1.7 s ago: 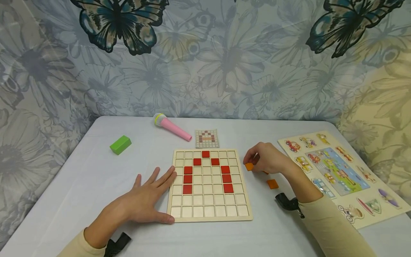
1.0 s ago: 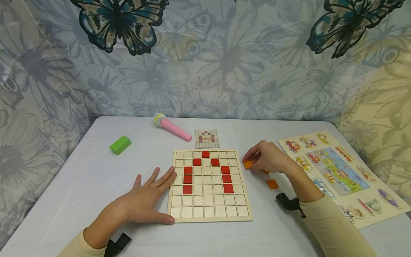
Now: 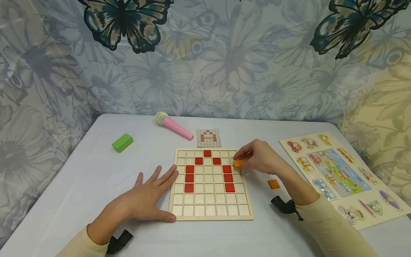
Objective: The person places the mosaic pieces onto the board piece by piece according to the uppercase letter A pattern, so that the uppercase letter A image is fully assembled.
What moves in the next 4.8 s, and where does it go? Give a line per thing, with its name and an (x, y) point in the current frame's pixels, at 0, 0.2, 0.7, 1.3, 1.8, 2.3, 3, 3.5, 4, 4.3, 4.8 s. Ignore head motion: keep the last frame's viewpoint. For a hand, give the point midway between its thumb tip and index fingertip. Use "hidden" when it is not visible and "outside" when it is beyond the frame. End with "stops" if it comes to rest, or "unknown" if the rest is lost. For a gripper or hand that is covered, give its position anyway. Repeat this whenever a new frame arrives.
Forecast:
orange square mosaic tile: (238, 163) (233, 163) (220, 165) (209, 171) (202, 177) (199, 177) stops
right hand: (243, 164) (238, 165) (227, 168) (214, 174) (208, 179) (207, 179) (206, 179) (206, 179) (210, 176) (219, 171) (237, 165)

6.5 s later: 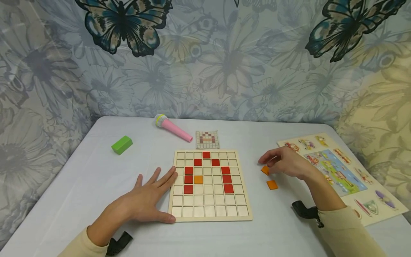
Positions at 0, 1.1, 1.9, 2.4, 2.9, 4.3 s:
orange square mosaic tile: (266, 170) (265, 170) (262, 169) (256, 169) (247, 166) (218, 174)
right hand: (270, 168) (271, 172) (268, 170) (261, 170) (252, 168) (223, 176)

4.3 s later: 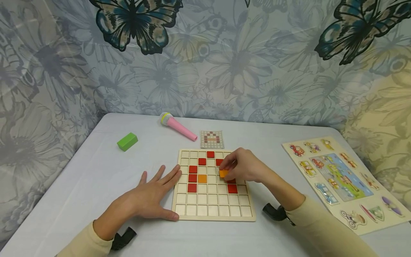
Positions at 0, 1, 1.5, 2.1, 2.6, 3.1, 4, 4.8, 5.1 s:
orange square mosaic tile: (223, 173) (214, 178) stops
right hand: (228, 176) (220, 181) (218, 181) (218, 182) (217, 181) (225, 179) (269, 184) (285, 187) (285, 188)

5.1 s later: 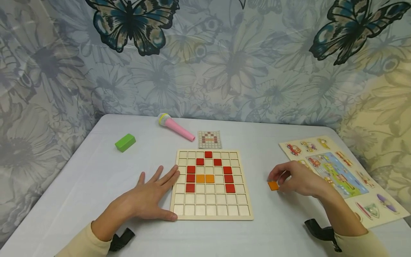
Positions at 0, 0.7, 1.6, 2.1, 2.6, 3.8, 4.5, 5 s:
orange square mosaic tile: (273, 186) (273, 186) (273, 184) (268, 183) (258, 179) (228, 176) (221, 178) (220, 179)
right hand: (282, 187) (281, 188) (278, 187) (274, 185) (264, 182) (234, 179) (226, 181) (225, 180)

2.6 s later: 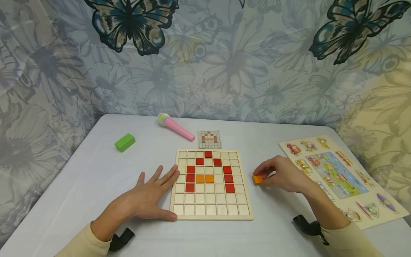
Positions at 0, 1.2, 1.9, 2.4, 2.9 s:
orange square mosaic tile: (258, 179) (227, 176) (220, 178) stops
right hand: (264, 181) (234, 179) (226, 180) stops

